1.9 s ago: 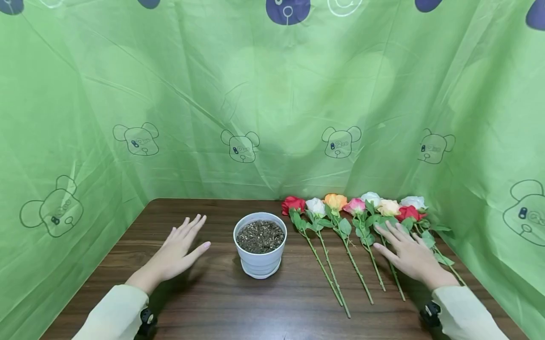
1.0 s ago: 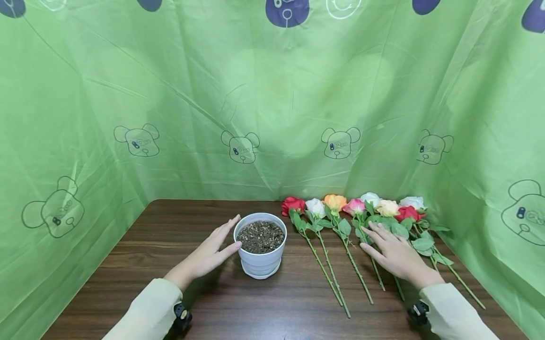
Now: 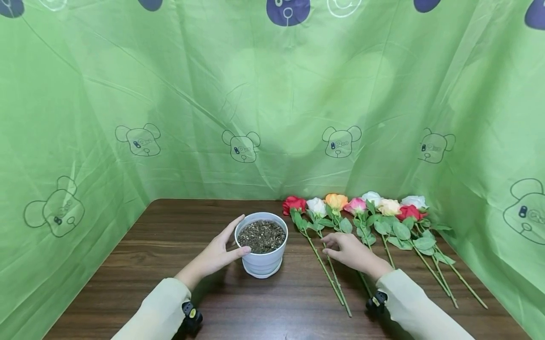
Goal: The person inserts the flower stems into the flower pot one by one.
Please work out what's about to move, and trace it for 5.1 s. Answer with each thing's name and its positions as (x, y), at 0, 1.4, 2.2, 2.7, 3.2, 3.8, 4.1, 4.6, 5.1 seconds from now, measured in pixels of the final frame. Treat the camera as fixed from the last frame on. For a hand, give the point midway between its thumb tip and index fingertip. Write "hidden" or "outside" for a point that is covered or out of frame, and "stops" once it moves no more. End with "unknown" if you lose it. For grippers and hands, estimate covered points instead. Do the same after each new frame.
red rose with stem: (306, 233) (305, 230) (307, 210) (303, 189) (299, 169) (289, 151) (282, 148) (265, 153) (251, 159)
right hand: (323, 248) (312, 251) (312, 234) (308, 218) (301, 202) (283, 185) (275, 183) (257, 183) (246, 190)

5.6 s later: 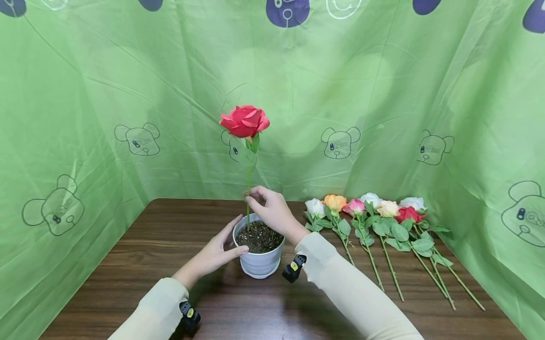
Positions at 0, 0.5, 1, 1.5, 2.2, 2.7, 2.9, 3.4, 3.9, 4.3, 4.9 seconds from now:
red rose with stem: (250, 165) (249, 170) (247, 173) (243, 178) (230, 180) (248, 176) stops
right hand: (243, 198) (243, 204) (242, 206) (243, 211) (237, 213) (245, 210) stops

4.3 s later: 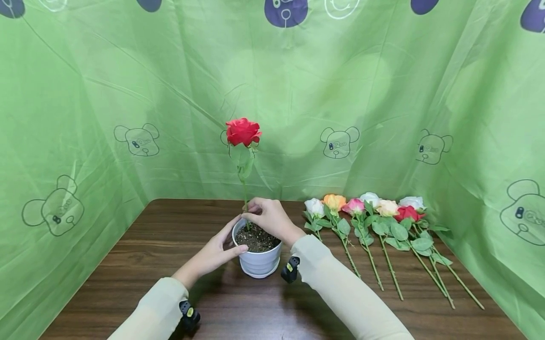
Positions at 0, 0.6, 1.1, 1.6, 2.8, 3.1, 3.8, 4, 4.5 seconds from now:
right hand: (241, 214) (243, 213) (244, 210) (261, 208) (317, 248) (322, 258) (326, 260) (325, 255) (323, 243)

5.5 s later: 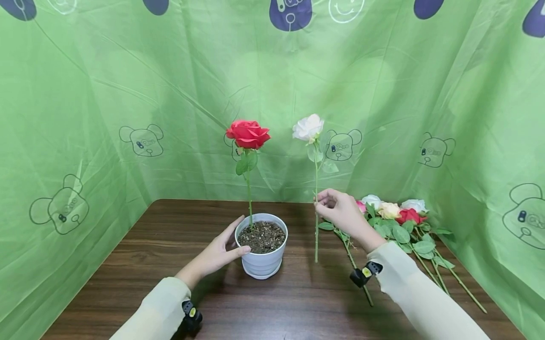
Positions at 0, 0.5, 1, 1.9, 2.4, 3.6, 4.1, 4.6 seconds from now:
white rose with stem: (316, 176) (305, 149) (295, 144) (269, 161) (268, 166) (269, 175) stops
right hand: (315, 205) (300, 182) (283, 177) (266, 189) (263, 195) (264, 204) stops

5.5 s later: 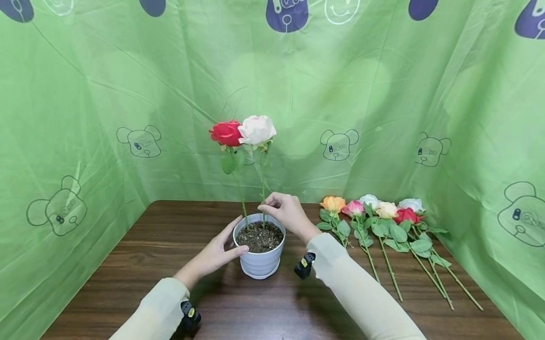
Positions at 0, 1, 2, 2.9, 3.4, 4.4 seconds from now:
right hand: (260, 209) (257, 205) (283, 214) (325, 236) (343, 249) (345, 254)

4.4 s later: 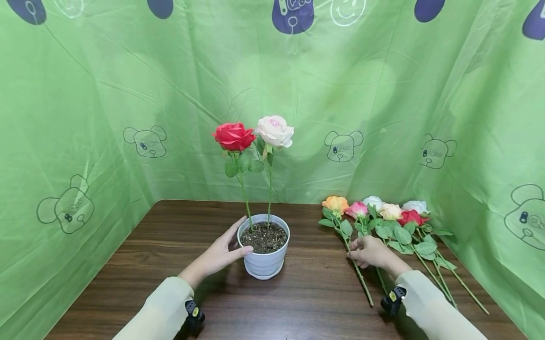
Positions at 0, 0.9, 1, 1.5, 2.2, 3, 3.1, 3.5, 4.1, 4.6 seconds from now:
orange rose with stem: (345, 240) (343, 215) (341, 210) (335, 187) (327, 159) (294, 144) (289, 145) (268, 159) (256, 170) (252, 174)
right hand: (349, 256) (344, 233) (342, 230) (331, 213) (315, 190) (280, 184) (275, 186) (256, 196) (246, 203) (243, 203)

